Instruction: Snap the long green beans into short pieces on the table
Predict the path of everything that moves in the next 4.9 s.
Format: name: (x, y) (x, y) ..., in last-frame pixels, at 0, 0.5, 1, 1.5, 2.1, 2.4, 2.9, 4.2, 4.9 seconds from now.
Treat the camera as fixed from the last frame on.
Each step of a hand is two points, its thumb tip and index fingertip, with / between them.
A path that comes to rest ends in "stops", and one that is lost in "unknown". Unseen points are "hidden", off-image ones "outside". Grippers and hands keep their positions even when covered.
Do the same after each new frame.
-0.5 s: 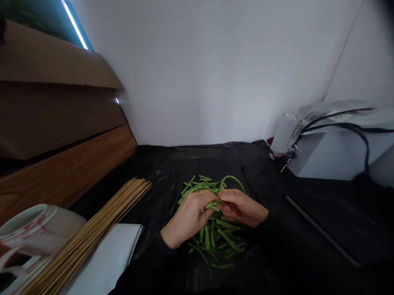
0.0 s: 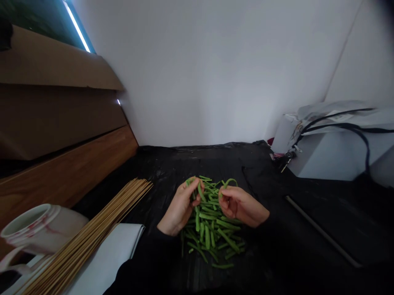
long green bean: (230, 181) (228, 181) (221, 191) (220, 196) (232, 192) (234, 191) (226, 193) (229, 175) (216, 183)
left hand: (201, 180)/(203, 189) (210, 187)/(205, 194) (216, 194)/(212, 194) (220, 199)/(217, 203) (207, 205)/(214, 205) (212, 205)/(215, 209) (219, 207)/(217, 213) (217, 197)/(215, 184) (214, 193)/(213, 200)
right hand: (219, 190)/(224, 202) (215, 192)/(215, 199) (210, 205)/(216, 213) (214, 194)/(218, 197) (217, 193)/(219, 200) (217, 194)/(224, 204) (217, 198)/(225, 201) (220, 187)/(224, 198) (216, 191)/(217, 195)

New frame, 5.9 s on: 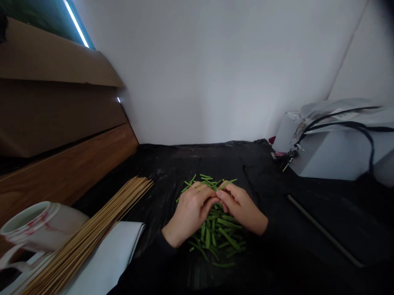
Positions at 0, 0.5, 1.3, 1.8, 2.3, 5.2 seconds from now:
long green bean: (224, 184) (223, 195) (214, 197) hidden hidden hidden
right hand: (217, 192)/(219, 200) (222, 193)/(229, 205) (210, 207)/(218, 213) (218, 199)/(211, 190) (220, 194)/(220, 203) (216, 196)/(214, 204)

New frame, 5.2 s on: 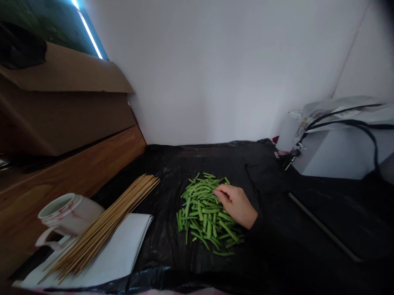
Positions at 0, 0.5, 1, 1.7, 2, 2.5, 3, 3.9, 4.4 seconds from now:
long green bean: hidden hidden (238, 242) (197, 196) (211, 158) (254, 162) (267, 169) (260, 170) (258, 170)
right hand: (217, 191)/(215, 198) (217, 192)/(215, 198) (209, 205)/(206, 208) (215, 294)/(196, 287) (207, 227)/(204, 234) (239, 168)/(235, 171) (233, 171)/(230, 174) (232, 171)/(230, 175) (228, 174)/(226, 178)

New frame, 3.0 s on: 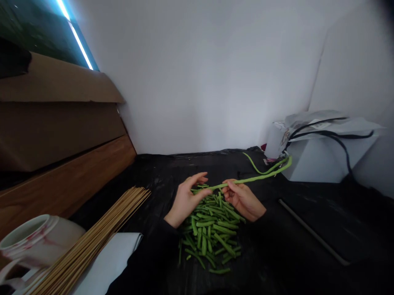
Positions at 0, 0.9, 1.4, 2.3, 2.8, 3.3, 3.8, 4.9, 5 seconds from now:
long green bean: (259, 178) (252, 179) (250, 179) (255, 184) (259, 179) (261, 180) (260, 180) (260, 185) (260, 184)
left hand: (207, 186)/(207, 177) (206, 193)/(207, 188) (207, 195)/(207, 194) (214, 197)/(214, 188) (221, 208)/(224, 192) (223, 208)/(222, 195) (221, 209)/(222, 192) (210, 195)/(209, 193) (206, 191)/(205, 190)
right hand: (227, 181)/(224, 184) (226, 182)/(223, 185) (222, 184)/(221, 188) (223, 183)/(222, 194) (221, 186)/(219, 198) (219, 186)/(218, 201) (219, 187)/(218, 200) (221, 183)/(220, 194) (223, 182)/(223, 193)

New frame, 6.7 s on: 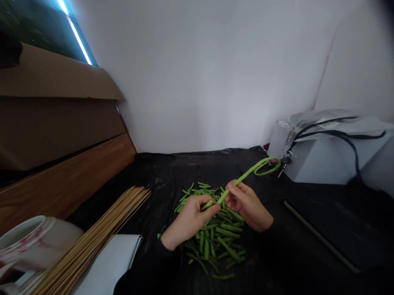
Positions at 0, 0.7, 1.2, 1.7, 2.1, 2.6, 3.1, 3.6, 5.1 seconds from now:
long green bean: (252, 170) (260, 183) (259, 188) (248, 172) (220, 182) (220, 186) (235, 178) (247, 175) (230, 180)
left hand: (221, 206)/(217, 215) (212, 194)/(211, 200) (197, 184)/(198, 190) (191, 181)/(193, 193) (203, 187)/(202, 196) (218, 203)/(217, 203) (206, 190)/(203, 196) (230, 215)/(224, 218) (217, 199)/(219, 199)
right hand: (228, 184)/(228, 190) (226, 187)/(228, 194) (224, 189)/(227, 196) (223, 194)/(222, 198) (210, 207)/(212, 213) (214, 213)/(215, 216) (224, 189)/(228, 197) (230, 182)/(230, 187) (218, 198)/(221, 205)

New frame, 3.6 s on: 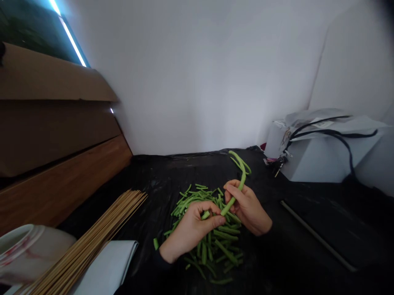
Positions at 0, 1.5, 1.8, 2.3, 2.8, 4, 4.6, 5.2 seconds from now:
long green bean: (243, 176) (226, 182) (231, 179) (232, 176) (233, 176) (251, 192) stops
left hand: (226, 218)/(221, 221) (213, 202)/(215, 202) (219, 213)/(218, 218) (212, 202)/(212, 212) (213, 211)/(210, 214) (204, 191)/(202, 191) (175, 177)/(174, 183) (205, 190)/(201, 195)
right hand: (226, 184)/(226, 189) (214, 200)/(217, 208) (222, 191)/(220, 199) (223, 188)/(218, 197) (219, 193)/(217, 196) (220, 191)/(220, 190) (219, 193)/(219, 192) (221, 191)/(221, 188)

